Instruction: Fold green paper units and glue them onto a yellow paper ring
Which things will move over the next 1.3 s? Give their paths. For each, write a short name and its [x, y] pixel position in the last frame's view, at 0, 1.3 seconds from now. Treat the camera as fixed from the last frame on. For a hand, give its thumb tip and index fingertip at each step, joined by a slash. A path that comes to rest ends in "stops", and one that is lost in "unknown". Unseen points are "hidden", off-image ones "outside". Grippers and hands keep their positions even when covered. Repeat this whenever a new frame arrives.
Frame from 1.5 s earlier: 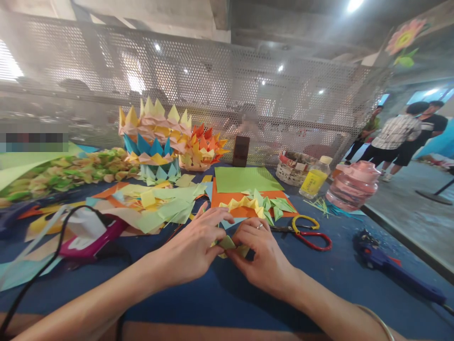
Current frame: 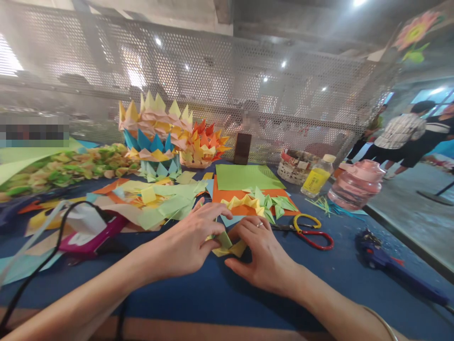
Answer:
left hand: [215, 237]/[219, 249] [227, 242]/[236, 238]
right hand: [229, 260]/[233, 245] [235, 240]/[241, 247]

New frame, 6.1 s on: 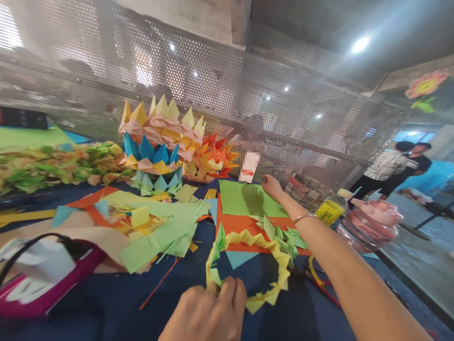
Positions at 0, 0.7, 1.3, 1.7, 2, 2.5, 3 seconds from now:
folded green paper unit: hidden [283, 247] [298, 270] [311, 317] [294, 315] [293, 330] outside
right hand: [258, 181]/[261, 177] [290, 250]/[292, 242] [304, 259]/[300, 264] [315, 305]/[306, 305] [297, 335]/[304, 337] outside outside/[442, 337]

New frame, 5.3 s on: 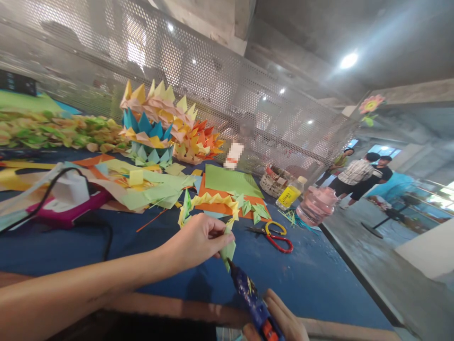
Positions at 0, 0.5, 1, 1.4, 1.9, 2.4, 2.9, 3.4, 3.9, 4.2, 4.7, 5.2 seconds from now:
yellow paper ring: [211, 210] [211, 210] [211, 210] [211, 210] [211, 210] [211, 210] [211, 210] [208, 223] [221, 223] [226, 228] [225, 231] [223, 231]
folded green paper unit: [228, 246] [228, 245] [227, 244] [229, 248] [230, 249] [229, 248] [229, 246] [224, 205] [215, 220] [215, 225] [217, 233] [216, 238]
blue hot glue gun: hidden hidden [305, 308] [343, 271] [332, 264] [341, 275] stops
red and yellow scissors: [275, 236] [275, 236] [275, 236] [275, 236] [275, 236] [276, 241] [286, 223] [288, 227] stops
left hand: [235, 237]/[230, 250] [236, 234]/[233, 246] [237, 232]/[232, 246] [238, 238]/[232, 254] [237, 237]/[233, 251] [235, 236]/[230, 251] [235, 235]/[230, 249] [228, 194]/[226, 204] [219, 211]/[216, 221] [217, 222]/[220, 229] [218, 230]/[222, 239] [220, 230]/[221, 243]

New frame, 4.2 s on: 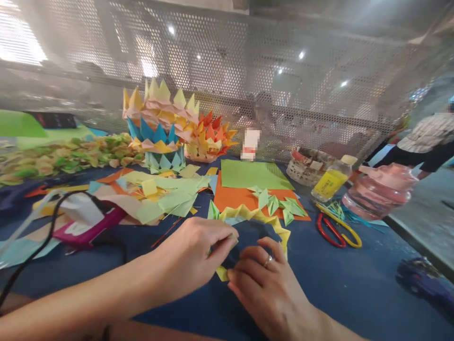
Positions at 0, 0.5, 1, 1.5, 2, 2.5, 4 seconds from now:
yellow paper ring: [250, 237] [252, 237] [250, 238] [253, 241] [253, 241] [252, 241] [244, 227]
folded green paper unit: [231, 241] [235, 251] [235, 260] [234, 261] [233, 267] [233, 266] [254, 228]
left hand: [233, 237]/[238, 245] [236, 247]/[243, 257] [238, 249]/[242, 264] [238, 255]/[239, 272] [232, 269]/[242, 273] [232, 267]/[251, 266] [249, 241]/[248, 235]
right hand: [232, 273]/[232, 282] [239, 270]/[241, 287] [237, 269]/[241, 286] [237, 269]/[243, 288] [239, 269]/[245, 288] [239, 269]/[242, 286] [245, 239]/[248, 234]

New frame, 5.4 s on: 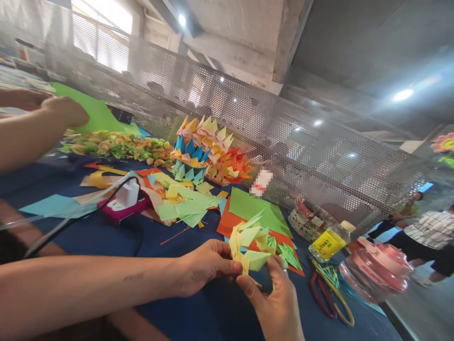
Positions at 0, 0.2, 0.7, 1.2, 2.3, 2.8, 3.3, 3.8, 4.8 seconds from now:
yellow paper ring: [250, 250] [247, 251] [247, 250] [242, 254] [255, 262] stops
folded green paper unit: [257, 260] [255, 257] [246, 240] [234, 228] hidden hidden hidden hidden hidden
folded green paper unit: hidden hidden hidden hidden [286, 261] [269, 263] [265, 251] [267, 271] [264, 261]
left hand: [251, 270]/[248, 267] [249, 267]/[244, 268] [242, 253]/[235, 252] [216, 297]/[219, 294] [267, 276]/[273, 283] [262, 268]/[273, 258] [262, 248]/[265, 254] [267, 261]/[271, 273] [273, 264]/[266, 277]
right hand: [239, 272]/[247, 260] [238, 273]/[245, 262] [239, 269]/[247, 263] [227, 280]/[230, 267] [291, 253]/[294, 262] [261, 273]/[267, 284] [278, 267]/[273, 264] [266, 273]/[269, 274] [268, 275]/[266, 282]

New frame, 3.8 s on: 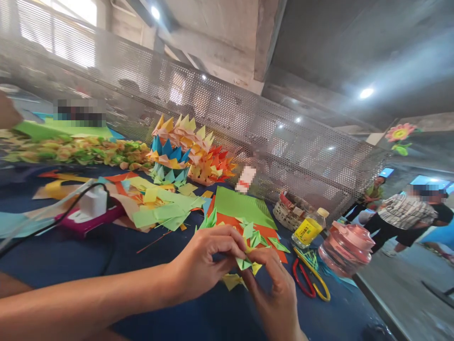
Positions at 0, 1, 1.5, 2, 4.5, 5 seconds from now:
folded green paper unit: [245, 262] [242, 253] [242, 290] hidden [235, 278] [235, 278]
left hand: [243, 253]/[248, 263] [248, 254]/[243, 268] [254, 275]/[247, 290] unknown
right hand: [244, 264]/[247, 265] [247, 266]/[245, 273] [248, 310]/[245, 318] outside/[361, 334] unknown

